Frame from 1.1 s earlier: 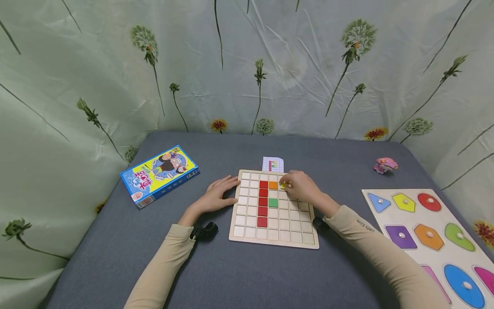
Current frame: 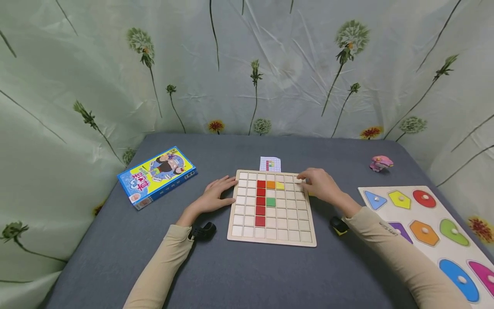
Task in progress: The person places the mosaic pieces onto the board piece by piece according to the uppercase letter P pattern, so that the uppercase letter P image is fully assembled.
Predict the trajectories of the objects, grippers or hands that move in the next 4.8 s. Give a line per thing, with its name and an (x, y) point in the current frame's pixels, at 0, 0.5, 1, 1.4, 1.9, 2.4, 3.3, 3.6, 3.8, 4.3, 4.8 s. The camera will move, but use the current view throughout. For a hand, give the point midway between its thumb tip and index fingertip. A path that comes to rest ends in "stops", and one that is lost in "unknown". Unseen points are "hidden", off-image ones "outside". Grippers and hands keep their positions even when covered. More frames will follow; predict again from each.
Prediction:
yellow square mosaic tile: hidden (312, 192) (312, 192) (312, 193) (311, 189) (300, 189) (284, 194) stops
right hand: (298, 183) (307, 185) (311, 191) (311, 194) (310, 191) (298, 191) (282, 195) (279, 196) (278, 196) (289, 193) (304, 197)

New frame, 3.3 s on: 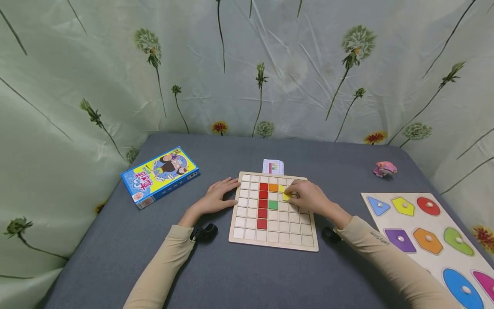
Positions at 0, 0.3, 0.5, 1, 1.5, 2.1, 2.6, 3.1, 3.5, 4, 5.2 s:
yellow square mosaic tile: (342, 235) (342, 235) (342, 235) (342, 235) (342, 235) (342, 235) (342, 235) (342, 226) (338, 220) (319, 214) hidden
right hand: (285, 198) (282, 199) (281, 198) (292, 196) (307, 201) (324, 215) (337, 236) (338, 229) (334, 224) (316, 217) unknown

